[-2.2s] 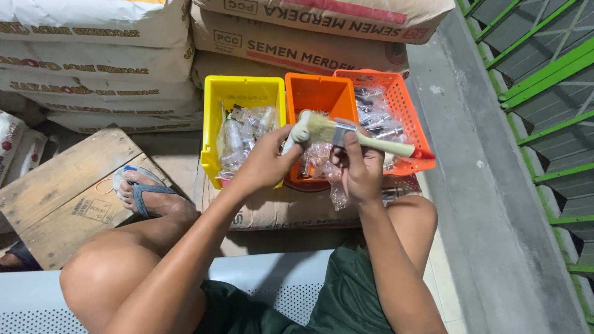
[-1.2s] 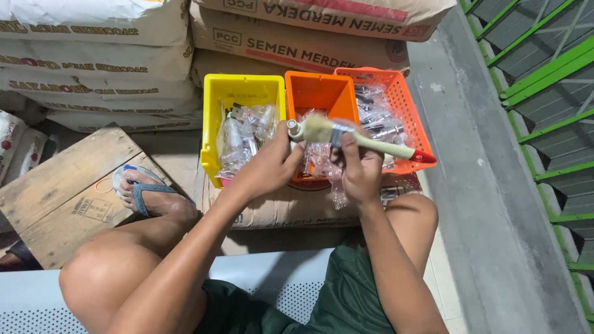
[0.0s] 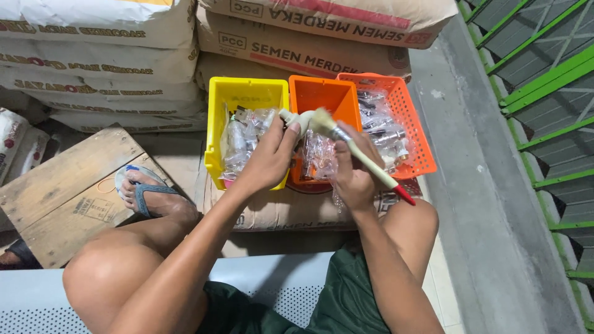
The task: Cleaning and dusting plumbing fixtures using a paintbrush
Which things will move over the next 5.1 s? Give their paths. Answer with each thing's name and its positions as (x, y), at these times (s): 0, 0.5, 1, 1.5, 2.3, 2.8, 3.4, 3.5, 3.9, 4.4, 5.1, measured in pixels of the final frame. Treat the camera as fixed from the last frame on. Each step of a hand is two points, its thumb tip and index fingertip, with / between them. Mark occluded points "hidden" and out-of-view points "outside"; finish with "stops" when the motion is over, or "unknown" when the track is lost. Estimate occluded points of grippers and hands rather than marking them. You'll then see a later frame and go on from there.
paintbrush with cream handle and red tip: (360, 156) (372, 152) (369, 153) (370, 152) (315, 129) (302, 140) (289, 127) (289, 119) (267, 101) (275, 109) (244, 95)
white plastic faucet: (298, 122) (305, 140) (305, 133) (294, 117) (315, 148) (318, 158) (319, 125) (324, 120) (337, 122) (335, 123) (322, 128)
clear crinkled plastic wrapper: (323, 162) (334, 173) (328, 164) (332, 172) (331, 183) (330, 150) (326, 168) (325, 166) (326, 166) (323, 166) (320, 164)
left hand: (295, 125)/(302, 126) (309, 155)/(309, 139) (298, 156)/(296, 139) (279, 110)/(287, 123) (316, 142)/(312, 138) (305, 120)/(317, 133) (293, 116)/(298, 122) (291, 116)/(296, 122) (272, 98)/(278, 100) (281, 103)/(280, 108) (249, 81)/(258, 102)
right hand: (341, 144)/(340, 123) (352, 140)/(344, 125) (349, 139)/(349, 120) (360, 143)/(354, 124) (318, 185)/(310, 162) (311, 170)/(295, 165) (335, 136)/(330, 126) (340, 133)/(338, 122) (350, 134)/(349, 121) (343, 136)/(344, 120) (330, 142)/(335, 121)

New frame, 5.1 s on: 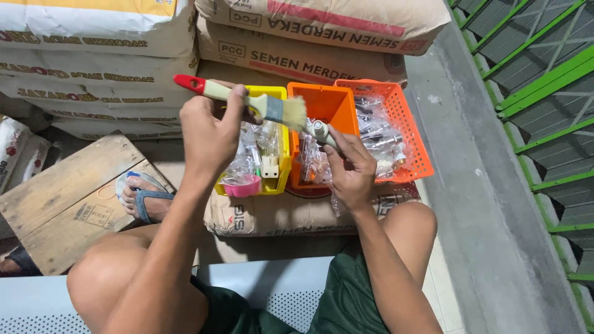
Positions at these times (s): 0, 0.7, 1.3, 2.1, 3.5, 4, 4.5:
paintbrush with cream handle and red tip: (243, 100) (255, 106) (248, 102) (261, 115) (259, 107) (264, 116) (264, 113)
white plastic faucet: (319, 132) (326, 129) (323, 131) (320, 148) (317, 145) (332, 126) (330, 124)
left hand: (248, 86)/(257, 107) (272, 106)/(280, 105) (262, 98)/(271, 100) (271, 108)/(276, 114) (273, 111)/(276, 112) (279, 119)/(285, 111) (281, 118)/(281, 105)
right hand: (328, 146)/(333, 126) (332, 143)/(337, 122) (330, 146)/(333, 125) (315, 152)/(318, 137) (315, 152)/(324, 146) (334, 141)/(337, 124) (336, 142)/(335, 129)

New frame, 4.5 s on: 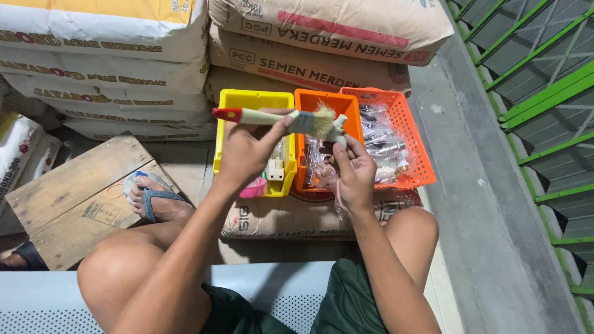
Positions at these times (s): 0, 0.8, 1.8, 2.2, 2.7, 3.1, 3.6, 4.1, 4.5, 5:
paintbrush with cream handle and red tip: (274, 118) (269, 114) (285, 124) (299, 135) (275, 119) (295, 130) (270, 118) (264, 112) (279, 122) (281, 120)
white plastic faucet: (336, 131) (338, 130) (333, 140) (326, 132) (333, 134) (335, 131) (336, 136) (334, 139) (353, 141) (351, 134)
clear crinkled plastic wrapper: (322, 169) (321, 166) (319, 158) (317, 162) (319, 156) (319, 159) (325, 170) (324, 169) (316, 158) (318, 157)
left hand: (289, 123)/(290, 111) (285, 120)/(286, 112) (300, 133)/(303, 124) (311, 143)/(317, 131) (292, 125)/(298, 116) (307, 139)/(313, 129) (283, 118)/(284, 112) (278, 109)/(279, 114) (292, 121)/(297, 120) (293, 121)/(299, 114)
right hand: (341, 148)/(341, 136) (344, 144)/(341, 132) (345, 142)/(333, 154) (344, 145)/(343, 165) (346, 142)/(346, 165) (348, 143)/(344, 161) (337, 150)/(343, 133) (337, 150)/(343, 131) (349, 145)/(341, 164) (348, 145)/(341, 162)

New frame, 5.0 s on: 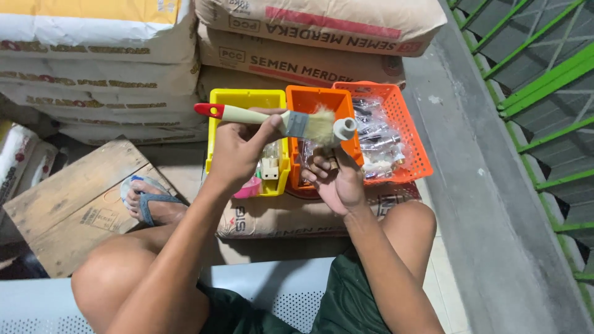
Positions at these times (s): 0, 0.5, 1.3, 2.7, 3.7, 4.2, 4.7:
paintbrush with cream handle and red tip: (267, 120) (279, 134) (271, 126) (252, 116) (238, 104) (266, 120) (283, 134)
white plastic faucet: (342, 131) (317, 131) (327, 156) (306, 158) (327, 132) (339, 123) (313, 126)
clear crinkled plastic wrapper: (309, 155) (314, 170) (310, 168) (314, 171) (319, 171) (310, 161) (310, 174)
left hand: (279, 121)/(285, 113) (291, 138)/(294, 126) (281, 127)/(285, 121) (268, 110)/(272, 119) (251, 98)/(256, 109) (276, 119)/(283, 113) (292, 137)/(297, 131)
right hand: (339, 142)/(333, 159) (326, 144)/(321, 141) (317, 159)/(335, 151) (311, 162)/(316, 163) (342, 147)/(347, 140) (337, 140)/(329, 163) (332, 146)/(315, 145)

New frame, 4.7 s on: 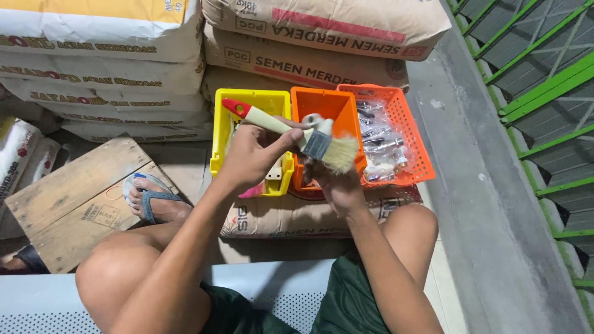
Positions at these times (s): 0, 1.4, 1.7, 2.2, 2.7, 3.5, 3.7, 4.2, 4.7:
paintbrush with cream handle and red tip: (290, 133) (350, 125) (368, 136) (362, 149) (356, 143) (360, 145) (357, 145) (361, 143) (345, 150)
white plastic faucet: (318, 126) (293, 135) (304, 143) (301, 139) (293, 123) (298, 143) (298, 145) (298, 141) (285, 140)
clear crinkled plastic wrapper: (314, 173) (328, 176) (331, 178) (331, 177) (325, 174) (327, 172) (328, 174) (330, 174) (320, 174)
left hand: (298, 136)/(303, 130) (302, 147)/(285, 119) (297, 134)/(298, 131) (315, 146)/(305, 142) (298, 137)/(296, 164) (304, 157)/(295, 163) (297, 155)/(293, 153) (294, 138)/(295, 140) (287, 137)/(295, 141)
right hand: (336, 146)/(320, 145) (343, 141)/(346, 130) (349, 141)/(362, 130) (340, 144)/(346, 128) (352, 143)/(351, 129) (349, 142)/(350, 128) (350, 141)/(347, 128) (359, 138)/(358, 127) (340, 149)/(336, 134)

